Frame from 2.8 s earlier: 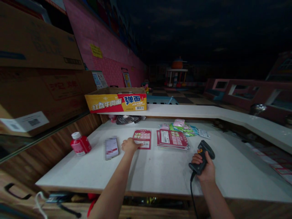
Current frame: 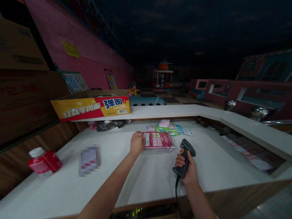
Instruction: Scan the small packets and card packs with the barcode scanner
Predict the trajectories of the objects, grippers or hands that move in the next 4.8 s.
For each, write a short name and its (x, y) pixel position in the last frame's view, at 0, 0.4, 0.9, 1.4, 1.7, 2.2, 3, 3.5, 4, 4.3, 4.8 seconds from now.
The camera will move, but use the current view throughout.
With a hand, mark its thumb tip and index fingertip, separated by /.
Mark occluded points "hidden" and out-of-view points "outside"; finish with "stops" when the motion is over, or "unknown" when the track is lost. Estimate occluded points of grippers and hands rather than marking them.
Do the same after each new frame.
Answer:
black barcode scanner: (185, 157) (185, 157) (184, 157) (183, 157) (182, 156) (178, 156) (151, 158) (157, 161) (171, 162) (183, 160) (183, 159)
red card pack in clear wrap: (156, 139) (158, 139) (158, 139) (152, 141) (152, 142) (132, 135) (131, 135) (127, 141) (121, 143) (120, 143) (118, 143)
left hand: (145, 138)/(146, 134) (159, 150)/(158, 142) (156, 148)/(156, 142) (148, 146)/(147, 144) (140, 140)/(137, 137) (128, 146)/(126, 142) (128, 146)/(126, 142) (125, 146)/(122, 145) (128, 153)/(128, 148) (128, 152)/(128, 147) (144, 140)/(142, 138)
right hand: (187, 151)/(184, 155) (187, 152)/(185, 155) (186, 152)/(183, 154) (185, 151)/(181, 153) (184, 151)/(181, 153) (177, 150)/(175, 154) (144, 155)/(149, 160) (149, 156)/(154, 161) (167, 156)/(166, 159) (183, 154)/(179, 157) (184, 154)/(181, 156)

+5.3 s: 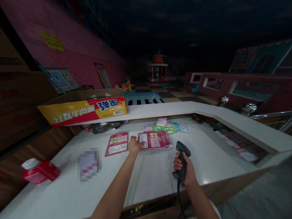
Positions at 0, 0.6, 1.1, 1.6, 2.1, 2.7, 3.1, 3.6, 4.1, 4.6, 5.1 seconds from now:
black barcode scanner: (182, 159) (181, 160) (158, 163) (154, 161) (160, 162) (176, 162) (178, 162) stops
red card pack in clear wrap: (152, 141) (136, 133) (127, 134) (128, 135) (127, 137) (116, 146) (117, 145) (117, 144) (113, 145) stops
red card pack in clear wrap: hidden (156, 140) (156, 140) (156, 140) (156, 140) (156, 140) (156, 140) (156, 140) (155, 139) (151, 141) (145, 142)
left hand: (143, 142)/(137, 138) (135, 146)/(133, 141) (132, 148)/(128, 144) (132, 148)/(128, 144) (129, 149)/(126, 147) (116, 151)/(117, 157) (121, 154)/(122, 151) (120, 154)/(121, 150) (146, 140)/(139, 137) (139, 143)/(137, 143) (137, 146)/(136, 143)
right hand: (182, 153)/(179, 155) (182, 154)/(179, 157) (151, 161)/(154, 163) (147, 159)/(152, 164) (153, 159)/(157, 163) (175, 157)/(171, 158) (177, 157)/(174, 159) (179, 156)/(175, 158) stops

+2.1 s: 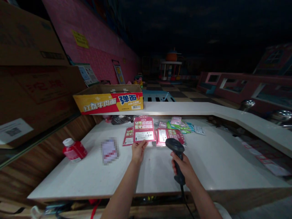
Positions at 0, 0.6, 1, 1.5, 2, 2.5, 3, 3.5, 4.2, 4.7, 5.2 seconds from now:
black barcode scanner: (177, 156) (192, 159) (195, 159) (195, 159) (194, 158) (194, 158) (195, 157) (174, 156) (172, 155) (190, 157) (194, 159)
red card pack in clear wrap: (144, 130) (134, 136) (134, 136) (133, 135) (131, 135) (131, 135) (131, 135) (131, 135) (131, 135) hidden hidden
red card pack in clear wrap: (170, 136) (170, 136) (170, 136) (170, 136) (170, 135) (167, 136) (161, 136) (145, 127) (146, 127) (134, 133) (132, 137)
left hand: (145, 140)/(142, 138) (132, 141)/(133, 146) (137, 145)/(138, 142) (136, 144)/(137, 141) (161, 135)/(153, 131) (155, 136)/(152, 136) (153, 139)/(152, 136) (148, 139)/(144, 136) (148, 140)/(145, 136) (136, 140)/(133, 139) (132, 142)/(133, 148)
right hand: (171, 152)/(173, 157) (192, 154)/(187, 155) (194, 154)/(190, 156) (195, 154)/(191, 156) (195, 152)/(190, 154) (195, 152)/(190, 153) (195, 152)/(191, 153) (169, 153)/(170, 156) (166, 151)/(169, 155) (190, 152)/(185, 153) (193, 154)/(190, 156)

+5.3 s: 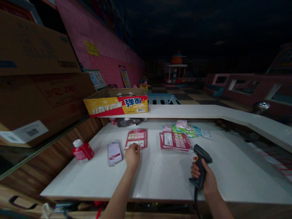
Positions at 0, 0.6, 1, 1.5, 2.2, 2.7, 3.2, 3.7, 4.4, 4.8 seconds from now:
black barcode scanner: (201, 164) (202, 164) (201, 163) (201, 162) (200, 163) (178, 162) (179, 162) (200, 163) stops
red card pack in clear wrap: (176, 141) (176, 141) (176, 141) (172, 138) (150, 132) (149, 132) (150, 132) (136, 134) (136, 138) (138, 138)
left hand: (139, 146)/(139, 147) (143, 148)/(143, 144) (158, 140)/(156, 139) (161, 137)/(157, 136) (153, 143)/(150, 139) (154, 145)/(150, 139) (154, 145)/(150, 140) (141, 142)/(139, 141) (143, 148)/(140, 143) (144, 148)/(144, 143)
right hand: (200, 160)/(196, 161) (202, 159)/(198, 160) (200, 158)/(196, 159) (201, 156)/(196, 158) (199, 157)/(195, 159) (171, 158)/(173, 162) (173, 156)/(174, 161) (200, 158)/(196, 161) (201, 159)/(197, 162) (201, 159)/(198, 161)

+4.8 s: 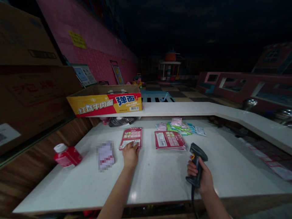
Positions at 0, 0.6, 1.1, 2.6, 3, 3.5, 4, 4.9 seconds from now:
black barcode scanner: (197, 162) (196, 162) (197, 162) (175, 163) (174, 164) (188, 162) (197, 163) (196, 163)
red card pack in clear wrap: (169, 140) (169, 140) (168, 138) (146, 131) (145, 131) (130, 138) (132, 138) (129, 137)
left hand: (138, 148)/(138, 143) (146, 144)/(147, 142) (157, 140)/(153, 138) (150, 144)/(150, 144) (150, 144)/(148, 141) (135, 144)/(131, 144) (135, 148)/(136, 144) (153, 141)/(152, 142)
right hand: (197, 158)/(194, 160) (196, 156)/(193, 158) (197, 156)/(192, 157) (170, 157)/(169, 162) (170, 157)/(169, 162) (183, 155)/(182, 159) (197, 158)/(194, 162) (197, 156)/(192, 159)

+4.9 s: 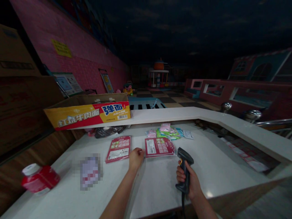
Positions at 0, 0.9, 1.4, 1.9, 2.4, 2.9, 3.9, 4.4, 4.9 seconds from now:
black barcode scanner: (184, 168) (185, 167) (178, 169) (164, 170) (169, 170) (185, 168) stops
red card pack in clear wrap: (159, 146) (155, 144) (137, 141) (137, 141) (135, 141) (118, 149) stops
left hand: (143, 150)/(142, 151) (143, 148)/(142, 147) (142, 155)/(139, 150) (142, 155)/(141, 155) (139, 155)/(135, 150) (121, 154)/(118, 155) (125, 158)/(125, 156) (154, 149)/(148, 150) (147, 147)/(145, 149)
right hand: (184, 162)/(181, 164) (185, 161)/(182, 165) (174, 163)/(172, 165) (159, 163)/(159, 170) (166, 162)/(164, 167) (184, 162)/(182, 165) (186, 162)/(184, 164) (185, 161)/(183, 163) (185, 160)/(183, 163)

